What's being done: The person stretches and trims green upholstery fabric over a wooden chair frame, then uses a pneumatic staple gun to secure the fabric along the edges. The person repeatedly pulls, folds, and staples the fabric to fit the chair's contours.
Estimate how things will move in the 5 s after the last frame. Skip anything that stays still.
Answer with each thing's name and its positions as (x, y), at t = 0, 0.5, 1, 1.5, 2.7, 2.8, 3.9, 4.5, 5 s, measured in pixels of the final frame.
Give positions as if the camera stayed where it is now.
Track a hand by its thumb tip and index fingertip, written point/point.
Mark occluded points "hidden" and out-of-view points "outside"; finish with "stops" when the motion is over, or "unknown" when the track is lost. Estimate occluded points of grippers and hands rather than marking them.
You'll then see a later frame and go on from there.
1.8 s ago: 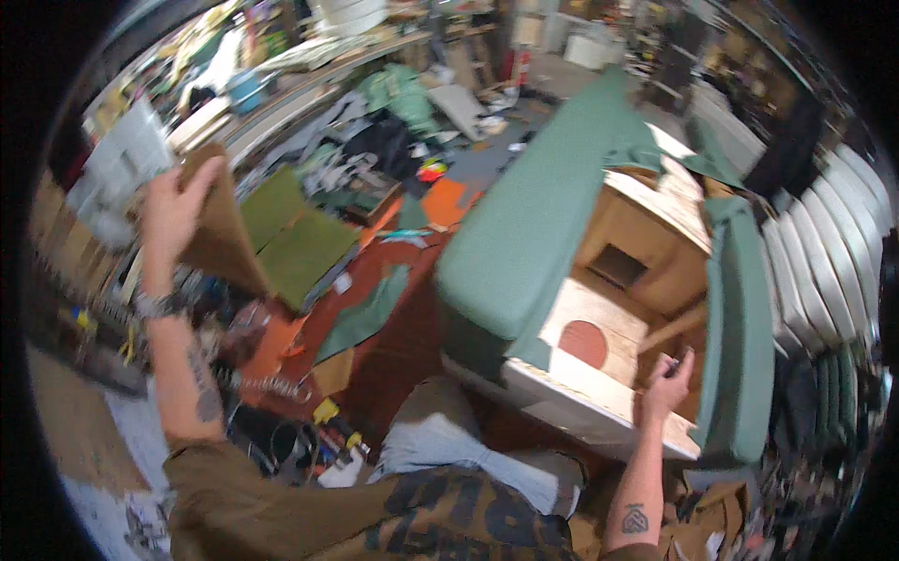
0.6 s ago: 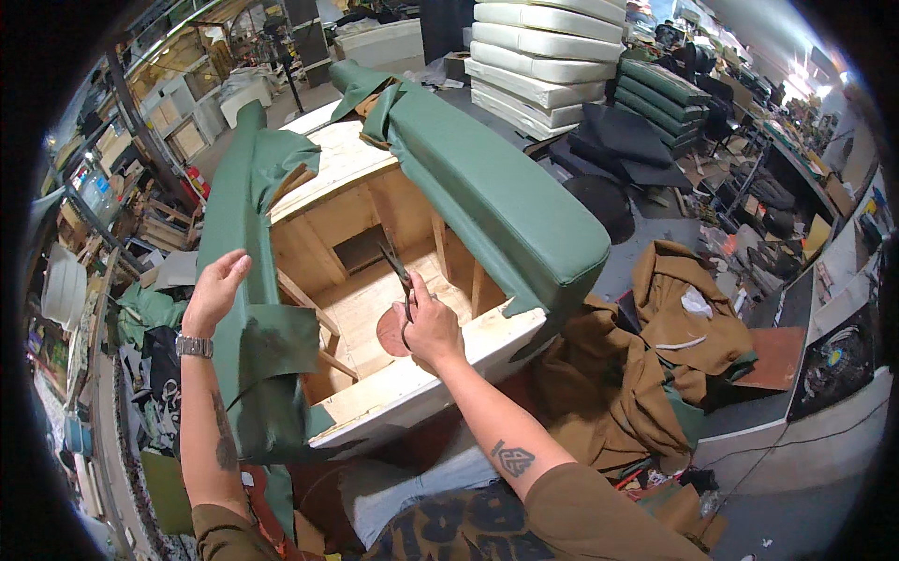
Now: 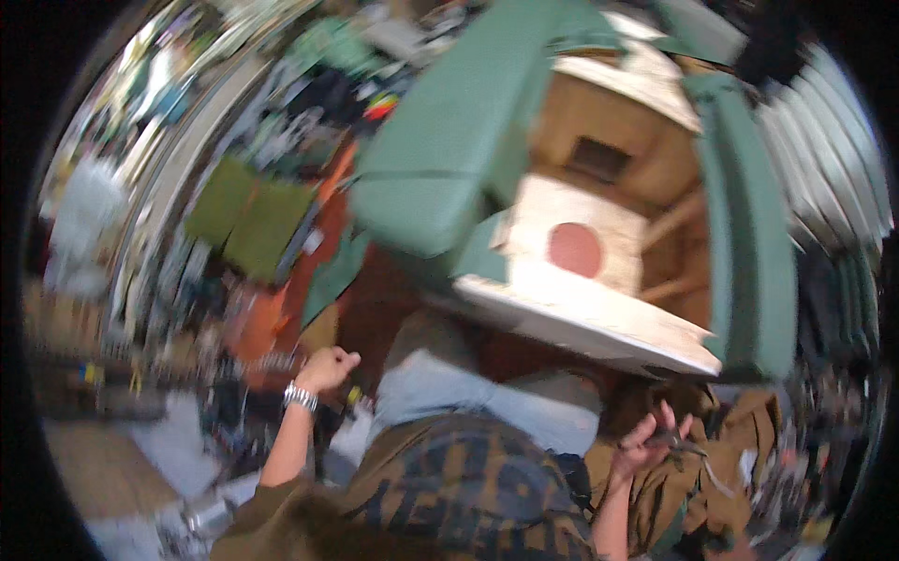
yellow and black pneumatic staple gun: (357, 400) (357, 400) (341, 384) (296, 368) (838, 414) (845, 399) (695, 306) (685, 301) (686, 275)
left hand: (357, 359)/(346, 365) (335, 409)/(329, 406) (362, 384)/(352, 397) (320, 392)/(318, 385) (460, 474)/(471, 445) (450, 463)/(459, 444) (704, 288)/(693, 292) (703, 306)/(696, 308) (696, 204)/(692, 213)
right hand: (649, 415)/(666, 410) (615, 454)/(626, 452) (642, 456)/(646, 450) (555, 376)/(556, 355) (810, 460)/(814, 384) (829, 466)/(840, 393) (684, 317)/(710, 316) (673, 306)/(705, 306) (675, 278)/(704, 281)

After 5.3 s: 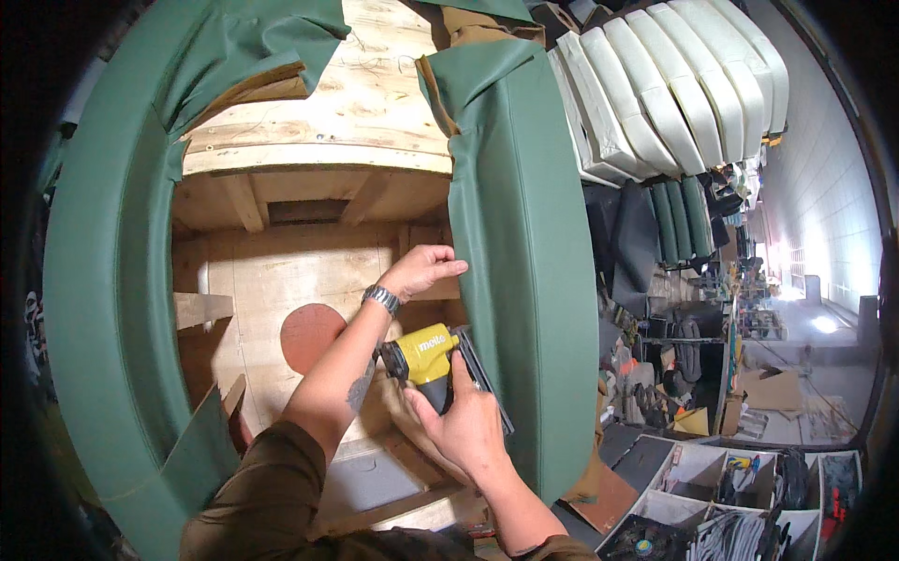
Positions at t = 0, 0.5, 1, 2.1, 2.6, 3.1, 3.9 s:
yellow and black pneumatic staple gun: (433, 362) (432, 316) (433, 484) (443, 472) (447, 463) (451, 458) (455, 454)
left hand: (468, 265)/(459, 272) (467, 268)/(460, 278) (447, 275)/(444, 267) (330, 530)/(323, 519) (335, 517)/(329, 510) (346, 514)/(337, 504) (346, 514)/(340, 506)
right hand: (413, 395)/(462, 359) (410, 341)/(457, 320) (416, 508)/(453, 463) (422, 491)/(464, 458) (428, 483)/(470, 450) (438, 477)/(479, 448) (441, 474)/(480, 443)

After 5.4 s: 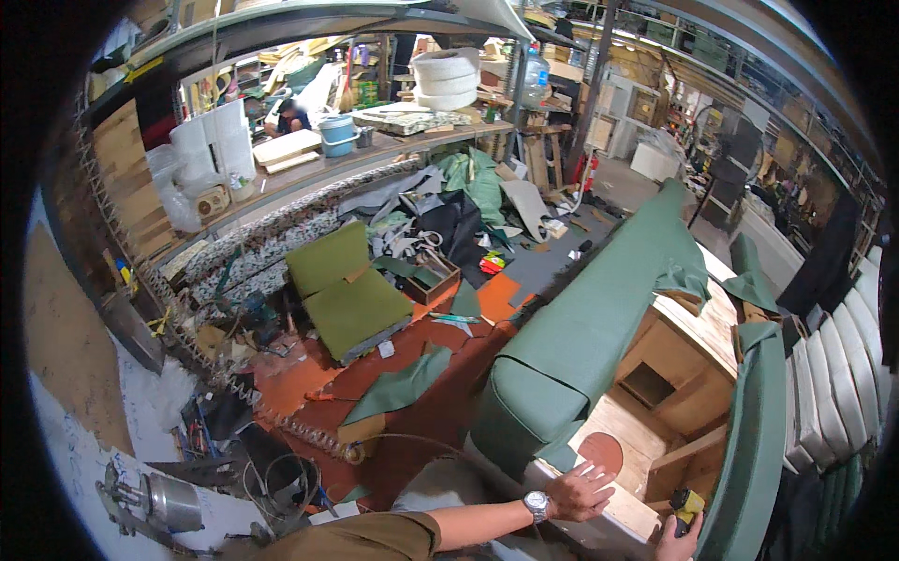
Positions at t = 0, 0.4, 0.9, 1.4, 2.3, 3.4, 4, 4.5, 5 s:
left hand: (603, 502)/(611, 488) (604, 501)/(611, 487) (604, 501)/(611, 488) (600, 502)/(608, 489) (597, 499)/(607, 488) (674, 489)/(714, 513) outside outside outside

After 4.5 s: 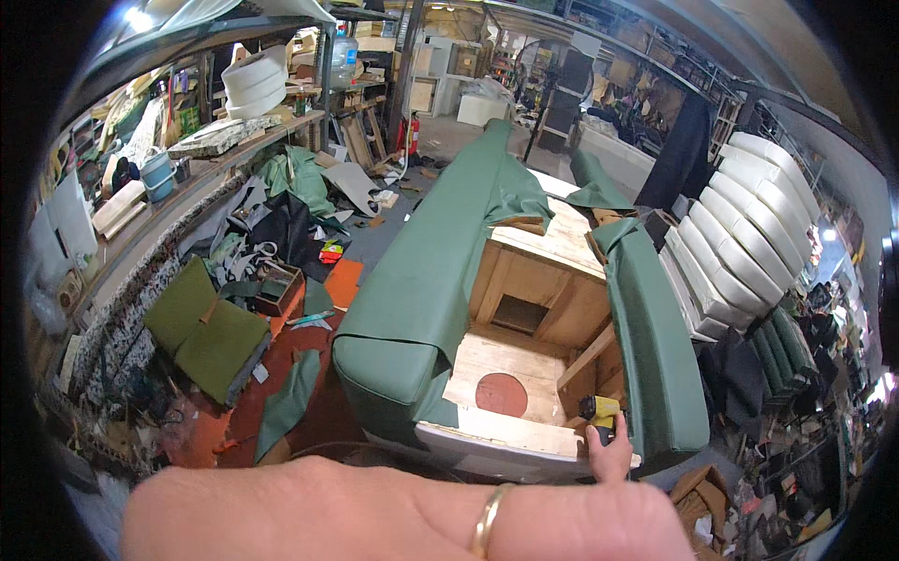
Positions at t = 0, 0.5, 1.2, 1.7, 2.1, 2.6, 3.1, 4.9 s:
yellow and black pneumatic staple gun: (604, 414) (603, 413) (613, 405) (685, 364) (689, 378) stops
left hand: outside (547, 538)/(562, 517) (267, 338)/(297, 317) (403, 407)/(412, 402) (407, 398)/(415, 395) (431, 382)/(438, 378) (477, 316)/(478, 314) unknown
right hand: (591, 430)/(621, 412) (590, 431)/(620, 413) (603, 418)/(625, 407) (672, 372)/(683, 368) (840, 339)/(854, 301) unknown

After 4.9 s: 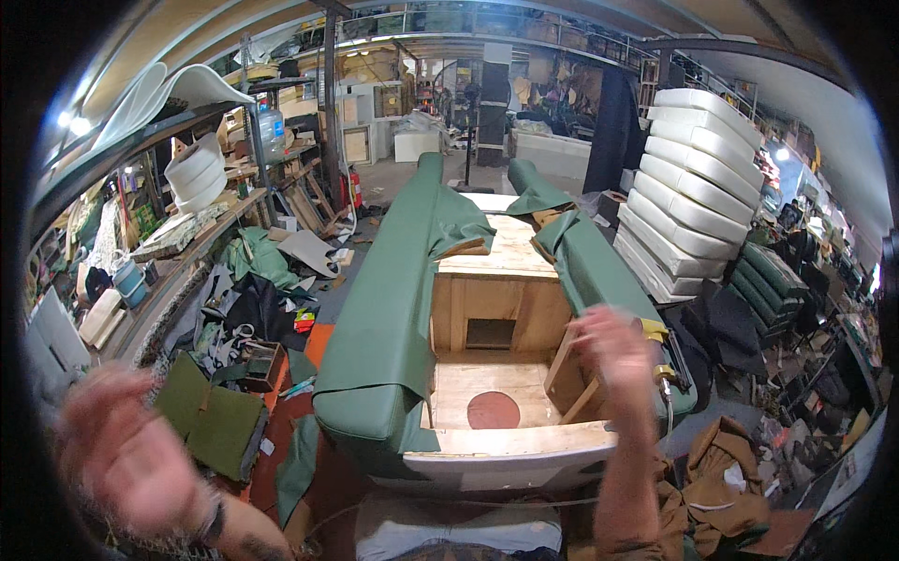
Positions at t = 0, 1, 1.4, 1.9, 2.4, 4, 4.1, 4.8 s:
green upholstery strip with brown backing: (379, 362) (387, 358) (387, 363) (412, 352) (450, 382) (417, 415) (420, 410) (488, 282)
right hand: (598, 341)/(589, 330) (467, 344)/(478, 341) (459, 366)/(457, 369) (524, 351)/(528, 347) (567, 372)/(563, 378) (545, 385)/(544, 382) (544, 381)/(541, 380) (564, 296)/(569, 293)

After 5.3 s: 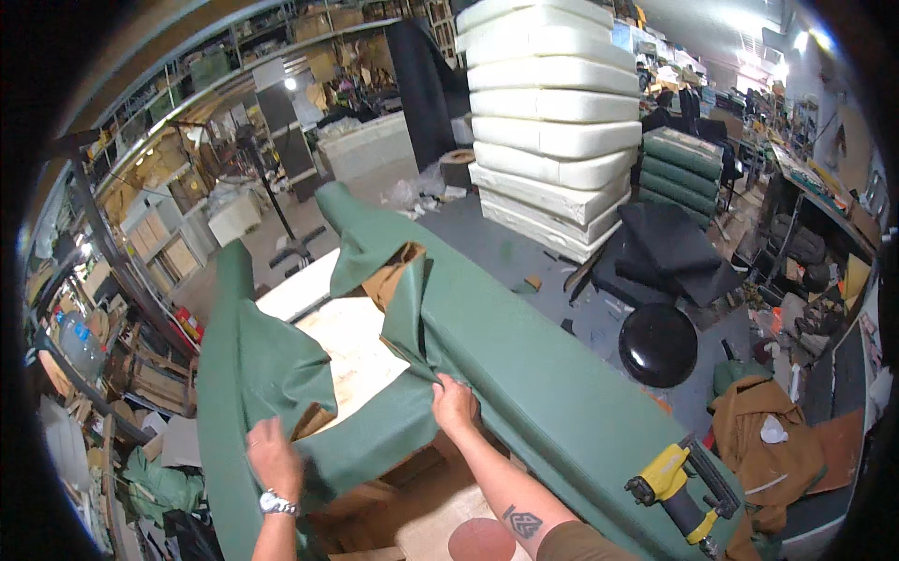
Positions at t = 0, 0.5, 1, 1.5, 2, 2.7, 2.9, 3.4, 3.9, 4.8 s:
green upholstery strip with brown backing: (368, 440) (367, 451) (367, 447) (369, 452) (358, 459) stops
yellow and black pneumatic staple gun: (680, 488) (680, 488) (680, 488) (680, 488) (680, 488) (680, 488) (680, 488) (680, 488) (681, 480) (482, 448)
left hand: (283, 439)/(279, 425) (425, 409)/(419, 384) (431, 388)/(423, 387) (439, 384)/(417, 386) (438, 406)/(440, 386) (452, 410)/(440, 377) (441, 404)/(440, 374) stops
right hand: (435, 385)/(440, 375) (438, 415)/(429, 409) (466, 412)/(467, 406) (460, 412)/(461, 405) (459, 407)/(467, 400) (464, 409)/(465, 402) (460, 411)/(466, 406) (497, 468)/(499, 460) (675, 516)/(701, 463) (470, 442)/(468, 448)

